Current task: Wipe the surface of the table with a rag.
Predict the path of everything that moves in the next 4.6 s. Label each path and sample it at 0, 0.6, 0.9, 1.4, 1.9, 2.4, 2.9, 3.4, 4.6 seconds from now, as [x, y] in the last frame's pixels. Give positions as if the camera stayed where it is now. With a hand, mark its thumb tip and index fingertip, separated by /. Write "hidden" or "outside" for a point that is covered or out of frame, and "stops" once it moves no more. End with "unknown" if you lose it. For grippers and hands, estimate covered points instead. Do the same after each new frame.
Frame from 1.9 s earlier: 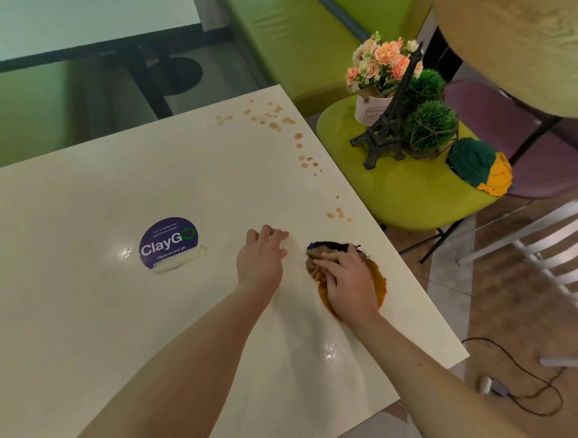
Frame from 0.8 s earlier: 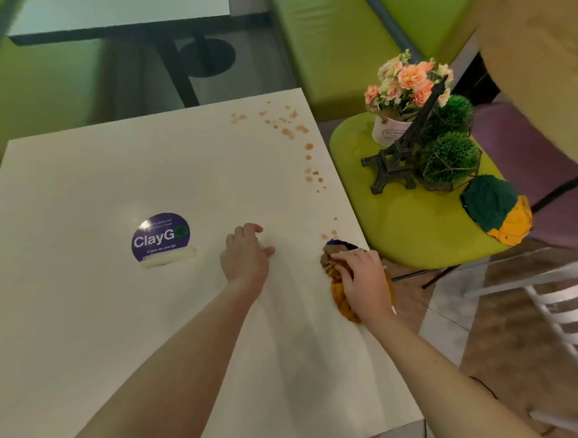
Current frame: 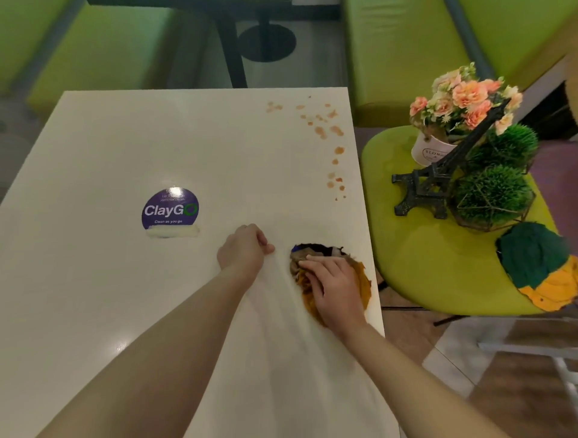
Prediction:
orange, tan and black rag: [331, 280] [332, 260] [318, 273] [317, 253] [313, 246] [300, 238] [342, 213] [332, 197] [338, 188]
left hand: [265, 245]/[263, 243] [270, 243]/[264, 243] [270, 243]/[262, 243] [271, 242]/[263, 242] [268, 189]/[264, 196] [270, 178]/[267, 159] stops
right hand: [311, 272]/[305, 263] [315, 255]/[306, 242] [297, 273]/[290, 256] [296, 252]/[291, 232] [296, 245]/[289, 226] [283, 237]/[275, 217] [340, 200]/[339, 186] [317, 195]/[317, 181] [323, 179]/[328, 167]

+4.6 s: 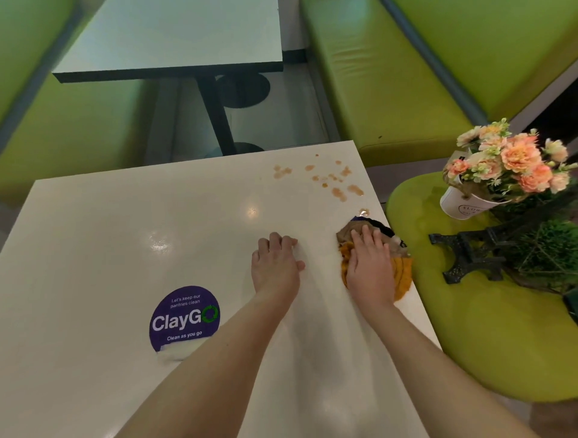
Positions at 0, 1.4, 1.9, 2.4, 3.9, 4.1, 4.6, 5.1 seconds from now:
orange, tan and black rag: [375, 257] [349, 217] [340, 213] [337, 215] [337, 214] [366, 205] [334, 179] [331, 185]
left hand: [298, 253]/[290, 234] [283, 210]/[264, 191] [282, 209]/[263, 188] [283, 209]/[260, 191] [282, 207]/[262, 187] stops
right hand: [357, 250]/[357, 233] [330, 214]/[325, 198] [321, 211]/[314, 199] [319, 214]/[312, 203] [322, 206]/[314, 197] [357, 192]/[353, 184] [318, 169]/[316, 156] [312, 179]/[302, 169]

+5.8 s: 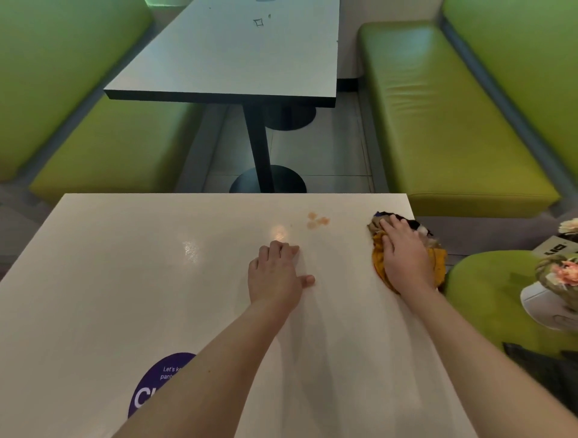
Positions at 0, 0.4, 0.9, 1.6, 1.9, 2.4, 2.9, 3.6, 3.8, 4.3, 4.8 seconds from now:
orange, tan and black rag: [406, 251] [403, 256] [382, 246] [345, 230] [325, 255] [319, 232] [337, 231] [364, 287] [342, 320] [295, 396] [297, 411]
left hand: [313, 267]/[293, 238] [314, 270]/[293, 240] [281, 247]/[287, 239] [253, 243]/[234, 234] [253, 242]/[235, 237] [251, 242]/[241, 249] [249, 240]/[241, 248] [216, 277]/[213, 283] [199, 317]/[210, 318] [195, 415]/[171, 415] [196, 411]/[173, 416]
right hand: [388, 235]/[385, 220] [384, 241]/[382, 224] [361, 231]/[359, 215] [327, 215]/[322, 203] [307, 250]/[293, 236] [302, 223]/[292, 208] [318, 223]/[310, 208] [339, 276]/[341, 257] [320, 320]/[311, 296] [268, 396]/[262, 365] [271, 414]/[263, 382]

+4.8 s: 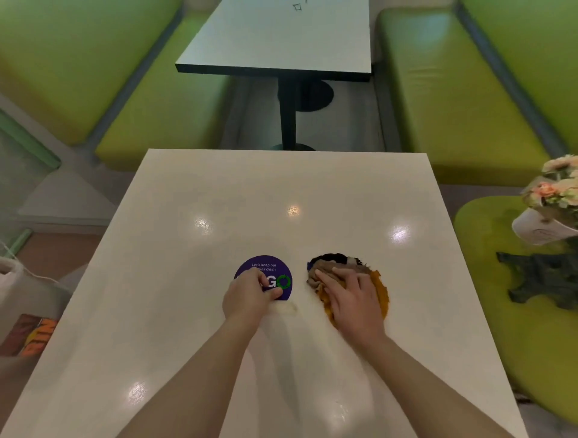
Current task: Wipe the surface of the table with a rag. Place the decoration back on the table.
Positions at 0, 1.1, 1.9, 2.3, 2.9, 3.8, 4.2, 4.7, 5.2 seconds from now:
orange, tan and black rag: [349, 289] [344, 337] outside outside outside outside outside outside outside
left hand: [278, 289]/[264, 288] [276, 288]/[269, 293] [331, 384]/[345, 392] outside outside outside outside outside outside
right hand: [331, 290]/[322, 273] [324, 341]/[319, 316] outside outside outside outside outside outside outside

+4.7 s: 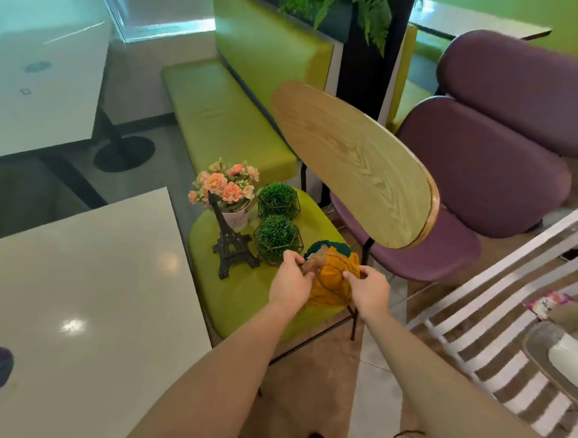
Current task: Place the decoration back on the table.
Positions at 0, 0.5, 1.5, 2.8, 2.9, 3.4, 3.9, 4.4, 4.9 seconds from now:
black Eiffel Tower model: [231, 244] [231, 244] [233, 244] outside outside outside outside outside outside
left hand: [310, 271]/[301, 262] [322, 274]/[309, 255] [231, 229]/[219, 219] outside outside outside outside outside outside
right hand: [346, 269]/[354, 266] [344, 276]/[343, 259] [244, 241]/[241, 226] outside outside outside outside outside outside

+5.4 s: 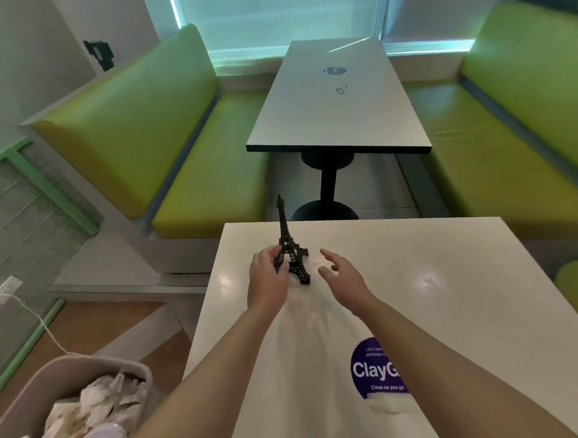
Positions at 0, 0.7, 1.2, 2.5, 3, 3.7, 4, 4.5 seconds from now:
green grass ball in wire frame: outside outside outside outside outside [487, 325] [404, 305] [345, 287]
left hand: [284, 260]/[280, 246] outside/[556, 368] outside outside outside [504, 325]/[468, 318] [419, 306]/[380, 298] [345, 290]/[322, 277]
right hand: [321, 265]/[322, 248] outside outside outside outside [554, 336]/[538, 309] [444, 306]/[438, 286] [368, 285]/[370, 269]

